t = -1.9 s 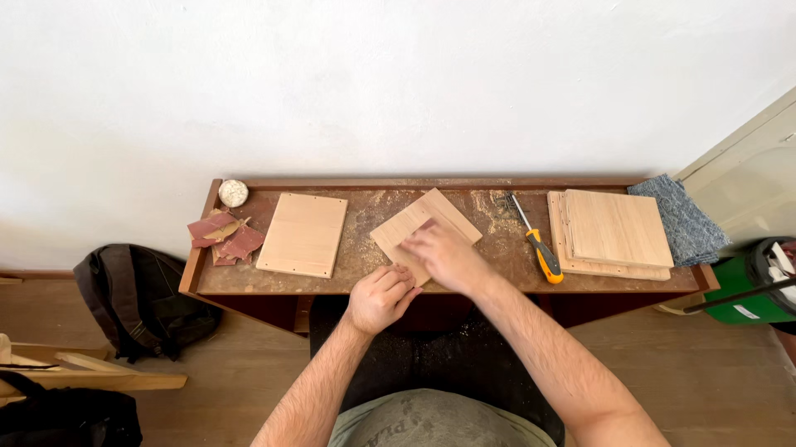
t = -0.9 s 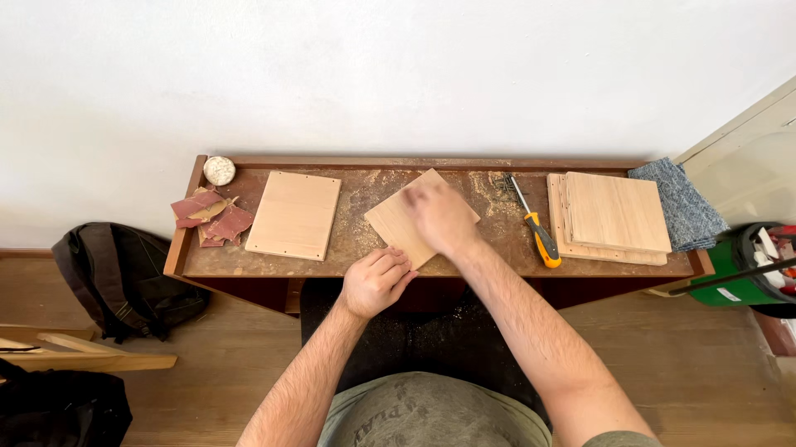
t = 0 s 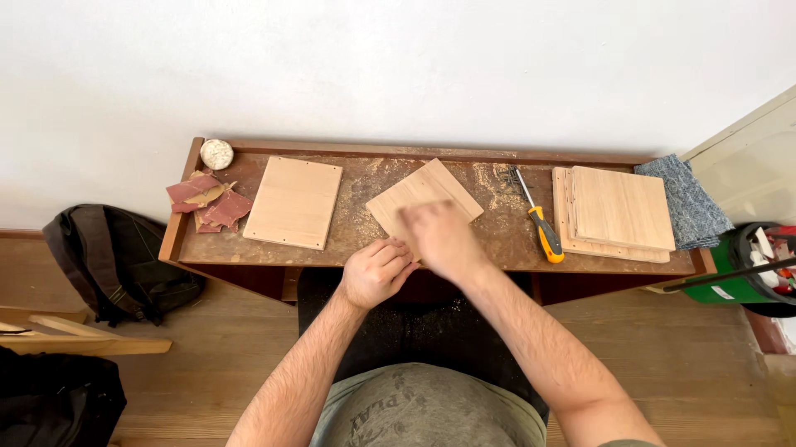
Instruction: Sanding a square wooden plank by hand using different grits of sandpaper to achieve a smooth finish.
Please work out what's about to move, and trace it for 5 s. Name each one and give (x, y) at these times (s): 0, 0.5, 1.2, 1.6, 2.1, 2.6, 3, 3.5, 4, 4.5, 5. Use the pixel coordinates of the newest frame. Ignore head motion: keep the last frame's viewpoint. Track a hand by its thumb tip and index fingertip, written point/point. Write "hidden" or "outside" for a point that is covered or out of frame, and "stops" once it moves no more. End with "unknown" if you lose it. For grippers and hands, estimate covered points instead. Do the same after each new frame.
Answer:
reddish sandpaper sheet: (425, 214) (439, 202) (427, 189) (440, 171) (425, 198) (431, 227) (441, 221) (435, 236) (440, 235) (446, 228) (425, 239)
left hand: (417, 261)/(413, 258) (416, 262)/(412, 258) (416, 262)/(412, 259) (417, 262)/(414, 258) (416, 260)/(412, 256) (416, 262)/(412, 257) (416, 260)/(413, 256) (416, 262)/(413, 258) (418, 261)/(414, 257) (409, 273)/(382, 208) (408, 270)/(380, 211)
right hand: (403, 229)/(400, 218) (428, 215)/(427, 200) (413, 198)/(415, 190) (431, 179)/(437, 168) (414, 203)/(411, 198) (417, 245)/(413, 226) (428, 233)/(421, 217) (423, 257)/(421, 240) (430, 249)/(428, 237) (436, 241)/(437, 225) (414, 251)/(411, 237)

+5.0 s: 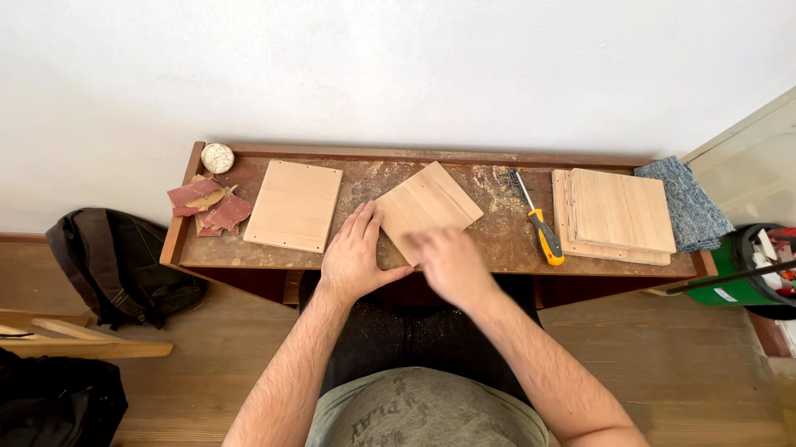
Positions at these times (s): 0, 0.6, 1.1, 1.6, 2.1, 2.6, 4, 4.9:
reddish sandpaper sheet: (425, 242) (428, 236) (407, 262) (412, 248) (427, 213) (413, 216) (463, 212) (423, 228)
right hand: (414, 254)/(411, 240) (418, 248)/(414, 236) (398, 278)/(398, 262) (398, 262)/(396, 252) (416, 224)/(418, 208) (403, 222)/(400, 210) (458, 224)/(459, 209) (410, 239)/(406, 228)

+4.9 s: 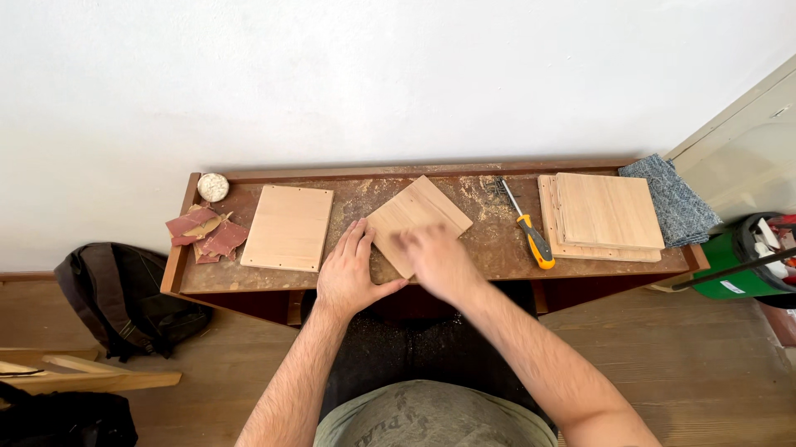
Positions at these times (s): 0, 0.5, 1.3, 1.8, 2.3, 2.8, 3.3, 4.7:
reddish sandpaper sheet: (414, 241) (409, 208) (421, 190) (441, 221) (445, 236) (435, 256) (447, 237) (508, 197)
right hand: (402, 252)/(398, 241) (396, 218)/(398, 215) (412, 203)/(414, 196) (430, 230)/(432, 224) (436, 248)/(427, 239) (424, 269)/(415, 257) (439, 252)/(438, 238) (503, 180)/(509, 159)

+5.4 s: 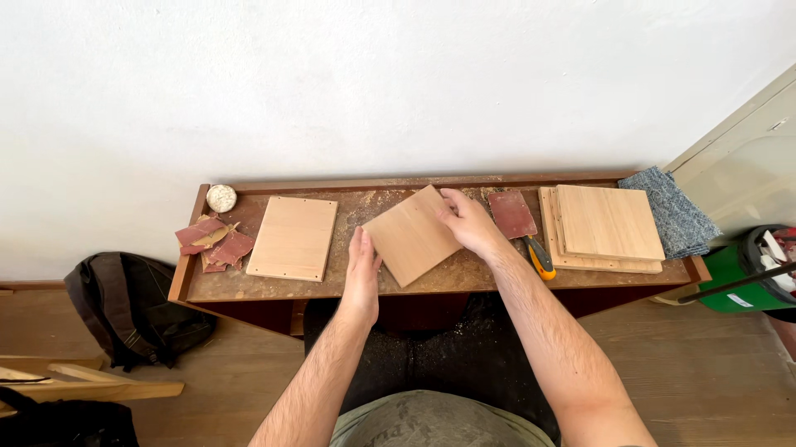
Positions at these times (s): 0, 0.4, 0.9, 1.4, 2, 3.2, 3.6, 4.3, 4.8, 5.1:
square wooden plank: (417, 235) (427, 211) (431, 222) (434, 237) (430, 237) (430, 236) (431, 238) (430, 238) (428, 231) (430, 231)
reddish sandpaper sheet: (511, 214) (511, 214) (511, 214) (511, 214) (511, 214) (511, 214) (509, 210) (447, 269) (456, 253) (441, 259)
left hand: (366, 233)/(359, 230) (362, 240)/(365, 208) (370, 248)/(377, 217) (398, 288)/(383, 256) (411, 288)/(384, 257) (392, 282)/(391, 279) (403, 269)/(391, 223) (399, 281)/(390, 230) stops
right hand: (436, 213)/(441, 194) (469, 222)/(483, 188) (472, 250)/(489, 211) (478, 284)/(488, 254) (460, 289)/(479, 263) (478, 245)/(483, 229) (500, 222)/(526, 189) (458, 279)/(449, 268) (432, 270)/(433, 256) (424, 277)/(419, 262)

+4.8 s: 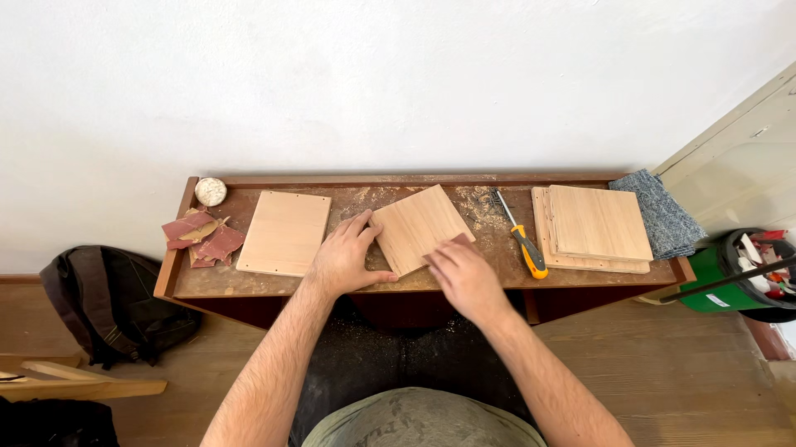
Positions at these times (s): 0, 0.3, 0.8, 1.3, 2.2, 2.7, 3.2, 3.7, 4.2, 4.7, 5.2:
reddish sandpaper sheet: (450, 252) (435, 258) (444, 252) (437, 238) (454, 242) (457, 245) (449, 244) (447, 248) (417, 260) (409, 271) (397, 256)
left hand: (395, 281)/(379, 228) (397, 283)/(380, 230) (397, 285)/(380, 229) (397, 286)/(380, 229) (398, 285)/(381, 229) (398, 274)/(380, 229) (398, 271)/(380, 229) (398, 273)/(380, 230) (439, 304)/(425, 235) (419, 296)/(419, 262) (409, 269)/(415, 260)
right hand: (425, 268)/(427, 255) (416, 276)/(412, 261) (427, 268)/(424, 255) (421, 250)/(410, 241) (433, 256)/(435, 239) (442, 257)/(438, 246) (424, 270)/(418, 256) (429, 263)/(424, 251) (406, 285)/(413, 252) (430, 283)/(431, 240) (433, 268)/(432, 240)

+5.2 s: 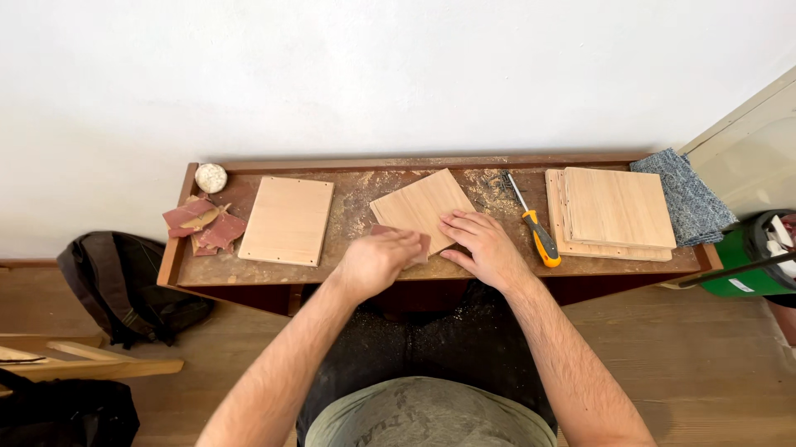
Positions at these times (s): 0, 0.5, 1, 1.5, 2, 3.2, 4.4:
reddish sandpaper sheet: (402, 243) (395, 221) (405, 231) (396, 238) (411, 251) (402, 239) (379, 214)
left hand: (415, 256)/(421, 246) (406, 227)/(414, 223) (414, 239)/(427, 236) (405, 245)/(421, 245) (416, 261)/(430, 258) (415, 244)/(425, 242) (393, 218)/(400, 212)

